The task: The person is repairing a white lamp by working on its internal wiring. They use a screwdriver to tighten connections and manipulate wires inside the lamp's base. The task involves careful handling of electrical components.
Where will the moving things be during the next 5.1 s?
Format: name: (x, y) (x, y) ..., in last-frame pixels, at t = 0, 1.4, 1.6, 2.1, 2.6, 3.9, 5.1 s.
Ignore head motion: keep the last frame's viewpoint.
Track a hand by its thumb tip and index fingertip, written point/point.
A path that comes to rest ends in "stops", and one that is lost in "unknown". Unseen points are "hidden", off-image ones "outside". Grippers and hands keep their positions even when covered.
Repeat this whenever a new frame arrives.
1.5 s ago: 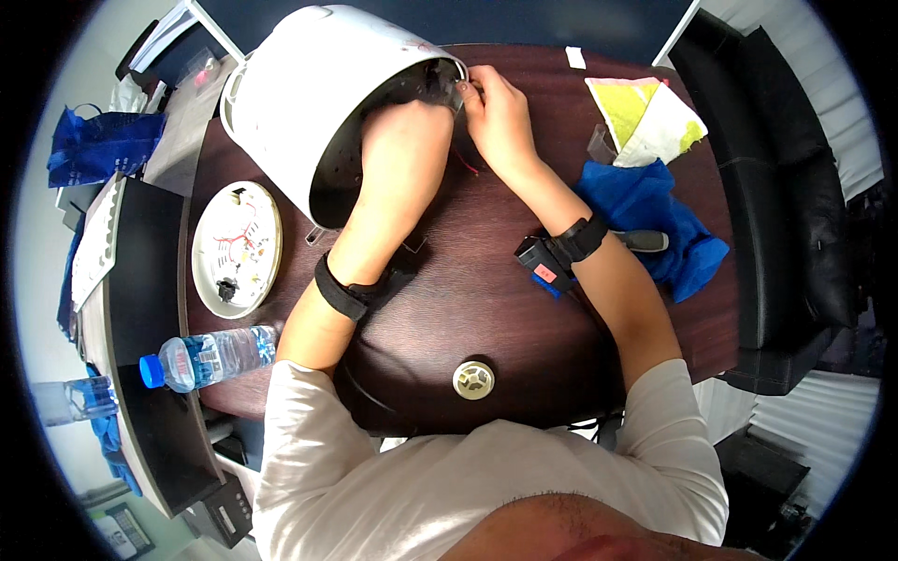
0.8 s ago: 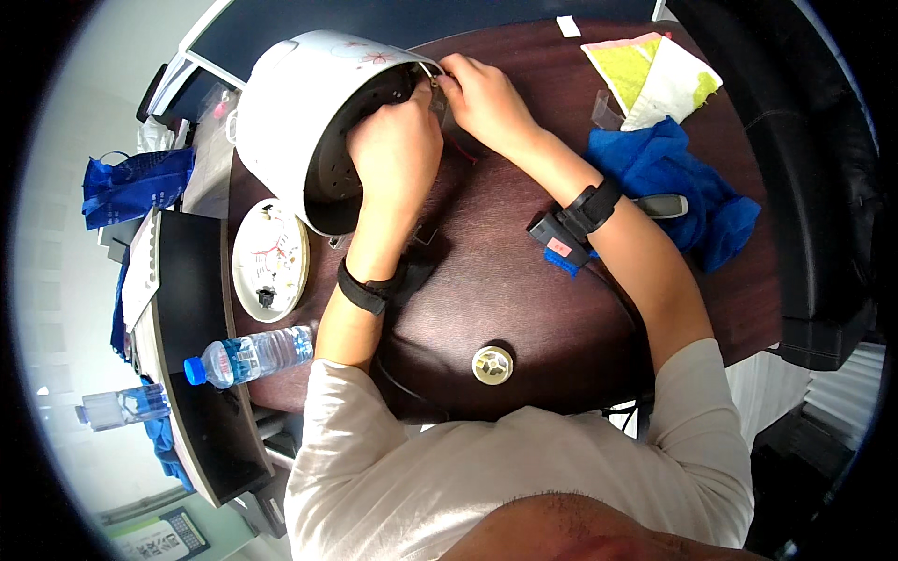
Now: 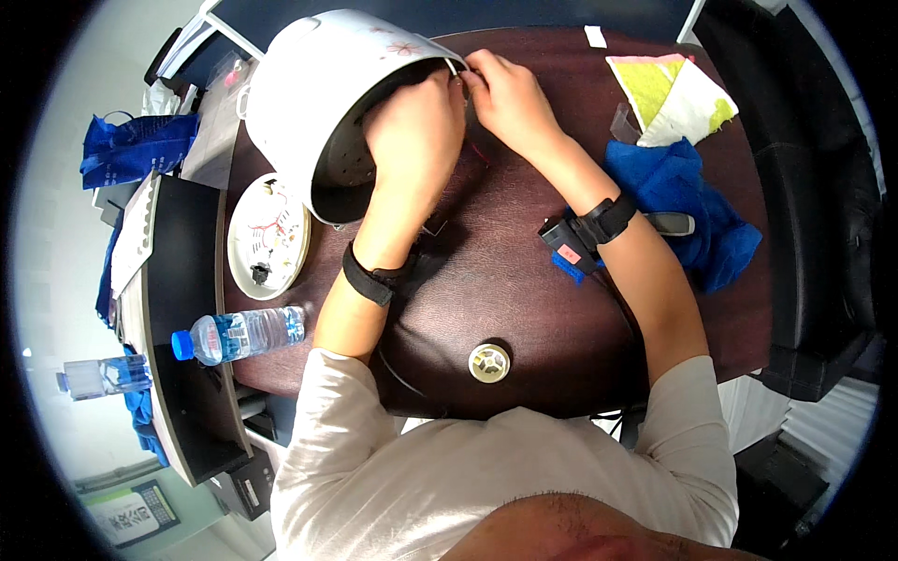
left hand: (458, 85)/(439, 93) (446, 87)/(437, 93) (443, 85)/(435, 91) (441, 80)/(433, 91) (442, 81)/(434, 92) (449, 82)/(440, 92) (439, 91)/(438, 72)
right hand: (466, 73)/(473, 69) (467, 82)/(476, 78) (466, 80)/(474, 76) (466, 84)/(465, 73) (465, 79)/(469, 74) (465, 81)/(471, 71) (472, 95)/(471, 85)

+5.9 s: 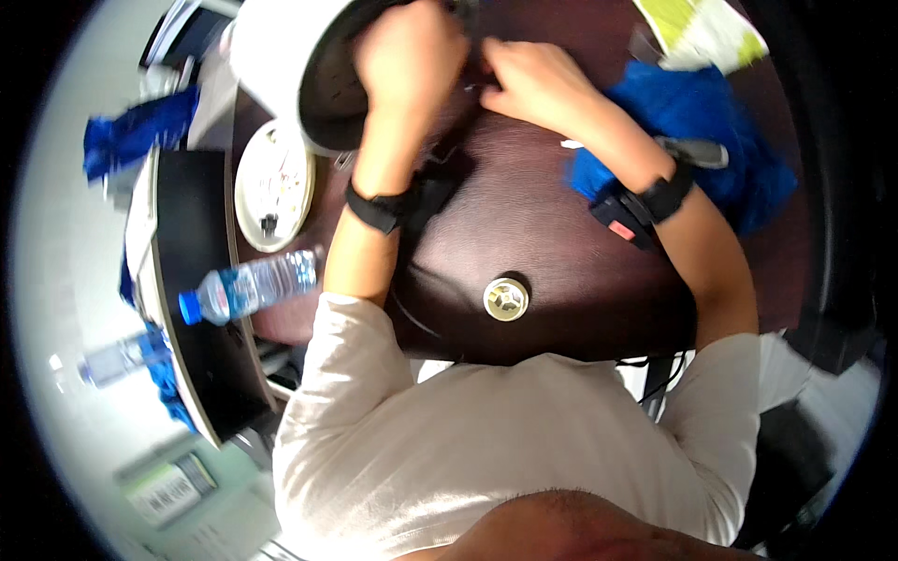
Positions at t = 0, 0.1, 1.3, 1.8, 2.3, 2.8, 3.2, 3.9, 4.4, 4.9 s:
white appliance housing with flower print: (330, 63) (327, 72) outside outside outside outside (375, 40) (347, 36) (359, 23) (357, 26)
left hand: (450, 16)/(440, 13) (455, 19)/(445, 23) (543, 1)/outside (544, 13)/(539, 17) (563, 25)/(557, 25) (554, 33)/(551, 30) (493, 2)/(488, 9) (462, 8)/(449, 9) (460, 7)/(451, 1) (464, 8)/(460, 1)
right hand: (492, 92)/(496, 65) (490, 94)/(494, 66) (543, 95)/(537, 75) (276, 188)/(281, 164) (318, 145)/(318, 135) (284, 163)/(284, 153) (568, 24)/(568, 29) (482, 1)/outside (480, 2)/outside (497, 6)/(506, 0)

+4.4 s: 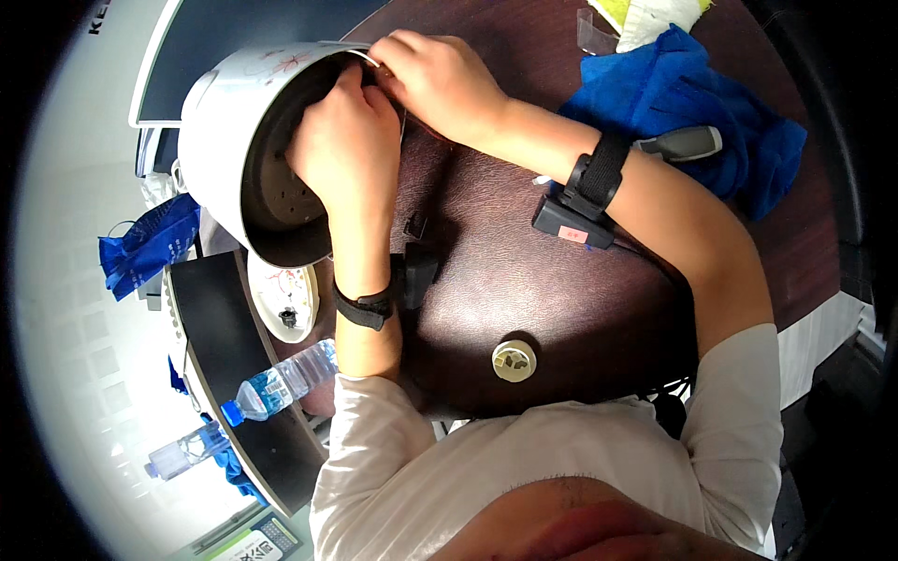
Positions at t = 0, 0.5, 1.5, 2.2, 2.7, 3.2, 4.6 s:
white appliance housing with flower print: (281, 147) (282, 148) (282, 144) (284, 145) (283, 147) (286, 143) (277, 224)
metal switch lever with red wire: hidden (389, 79) hidden (380, 81) (381, 81) (383, 83) (297, 152)
left hand: (367, 88)/(360, 81) (370, 87)/(368, 78) (357, 88)/(361, 71) (374, 97)/(374, 71) (372, 94)/(366, 62) (384, 103)/(373, 70) (258, 181)/(270, 84)
right hand: (383, 73)/(383, 62) (403, 69)/(408, 59) (384, 75)/(385, 63) (395, 66)/(401, 52) (400, 76)/(405, 65) (397, 79)/(398, 63) (296, 73)/(307, 60)

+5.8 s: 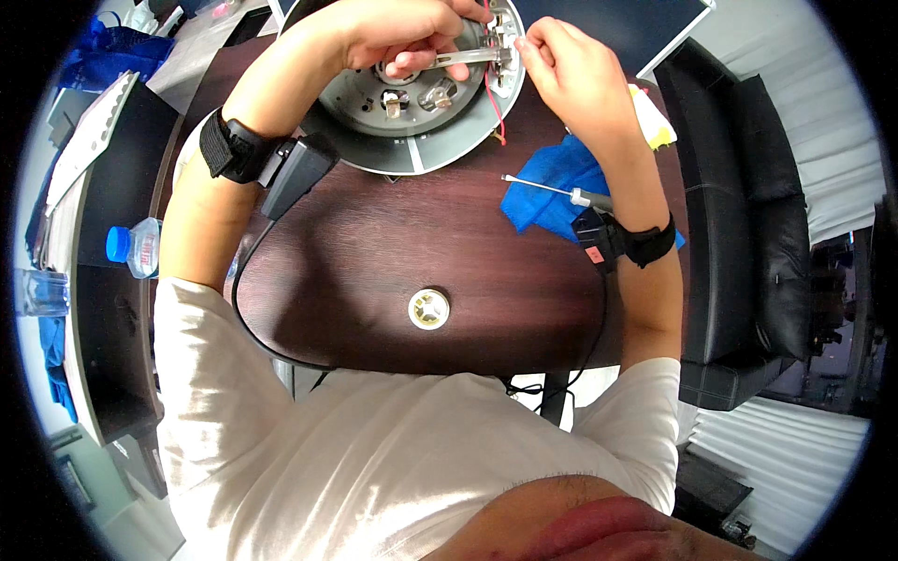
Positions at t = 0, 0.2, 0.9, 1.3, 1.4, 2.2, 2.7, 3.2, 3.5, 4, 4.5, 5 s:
white appliance housing with flower print: (404, 77) (408, 79) (414, 85) (420, 88) (420, 88) (427, 93) (422, 97) (424, 91) (424, 93) (429, 104) stops
gray-handled screwdriver: (579, 196) (579, 196) (579, 196) (579, 196) (579, 196) (579, 196) (579, 196) (586, 195) (625, 186) (618, 186) (621, 207) (621, 212)
metal switch lever with red wire: (470, 58) (474, 60) (479, 68) (486, 72) (486, 72) (492, 78) (491, 78) (496, 82) (496, 88) (505, 108) (503, 104) (509, 89)
small screw: hidden hidden hidden hidden hidden hidden hidden hidden hidden hidden (561, 120) (570, 152)
left hand: (449, 44)/(487, 19) (446, 45)/(486, 22) (460, 57)/(496, 33) (469, 62)/(502, 37) (471, 63)/(504, 39) (490, 66)/(508, 46) (491, 59)/(508, 52) (482, 66)/(512, 46) (492, 75)/(519, 54) (494, 96)/(527, 70) (494, 91)/(527, 69) (493, 86)/(523, 57)
right hand: (521, 47)/(540, 49) (515, 43)/(538, 39) (532, 51)/(551, 47) (534, 71)/(529, 55) (531, 72)/(524, 55) (536, 67)/(530, 56) (576, 131)/(589, 122) (590, 204)/(594, 182) (624, 206)/(631, 185) (617, 201)/(629, 185) (617, 223)/(625, 210) (615, 219)/(626, 214)

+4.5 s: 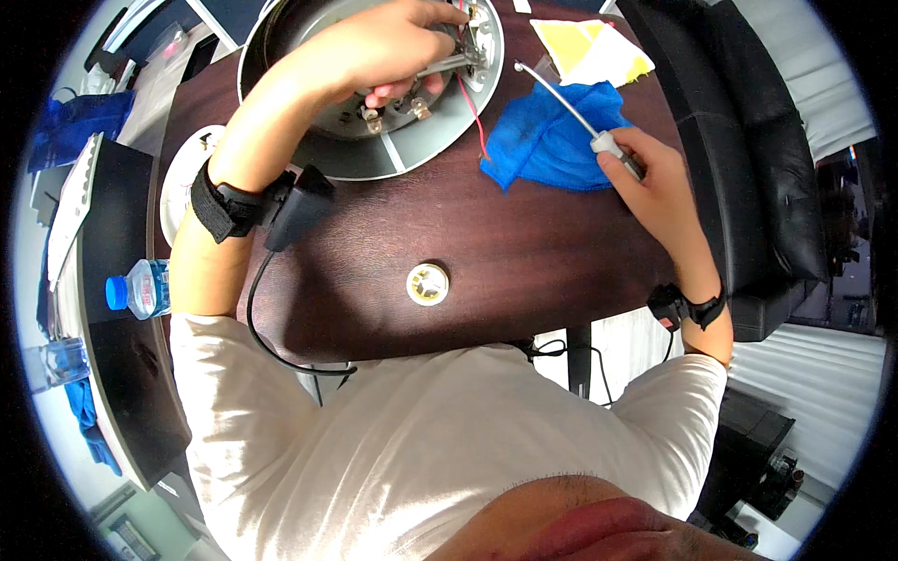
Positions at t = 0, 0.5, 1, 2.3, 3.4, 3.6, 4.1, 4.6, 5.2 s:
white appliance housing with flower print: (373, 79) (370, 80) (386, 79) (386, 78) (410, 87) stops
gray-handled screwdriver: (600, 140) (610, 148) (492, 182) stops
metal switch lever with red wire: (452, 63) (454, 47) (464, 50) (461, 53) stops
small screw: (519, 66) (542, 98) hidden hidden hidden hidden hidden hidden hidden
left hand: (436, 52)/(469, 23) (434, 47)/(462, 12) (439, 53)/(462, 15) (439, 57)/(477, 13) (432, 53)/(473, 18) (432, 55)/(468, 23) (433, 44)/(453, 34) stops
right hand: (602, 159)/(608, 145) (603, 157)/(613, 150) (565, 120)/(567, 102) (504, 80)/(504, 73) (494, 74)/(507, 79) (495, 72)/(511, 87) (487, 62)/(514, 77) stops

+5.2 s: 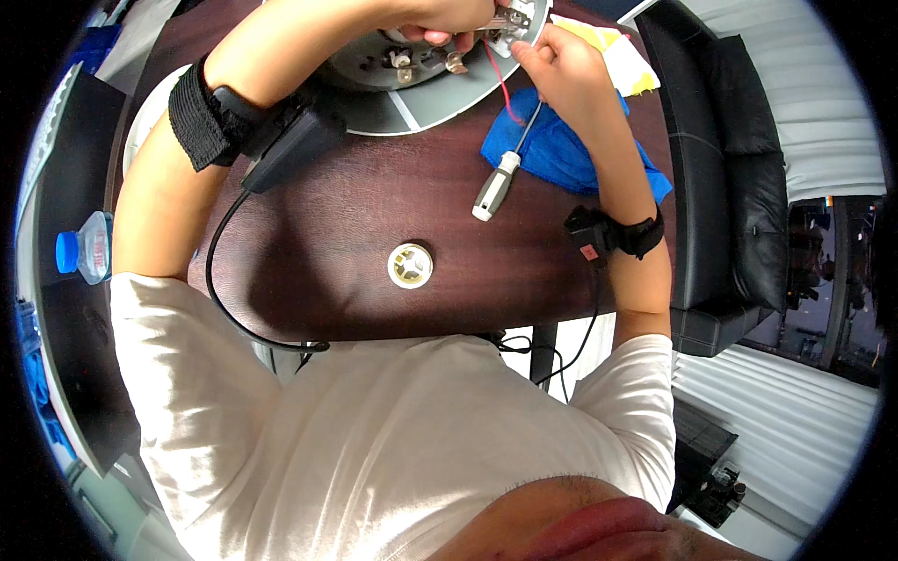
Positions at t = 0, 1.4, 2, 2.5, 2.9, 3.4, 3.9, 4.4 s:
white appliance housing with flower print: (424, 56) (404, 34) (390, 4) (324, 13) (248, 7) outside (296, 14) (347, 9)
metal switch lever with red wire: (501, 22) hidden hidden (486, 26) (472, 14) (463, 3) outside outside
left hand: (477, 28)/(493, 10) outside outside (449, 29)/(480, 6) (399, 51)/(430, 12) (424, 22)/outside (429, 8)/outside (439, 12)/outside
right hand: (515, 50)/(535, 62) (464, 68)/(468, 83) (418, 42)/(403, 21) (394, 81)/(387, 47) (340, 42)/(329, 8) (359, 13)/outside (391, 50)/(380, 17) (425, 59)/(404, 38)

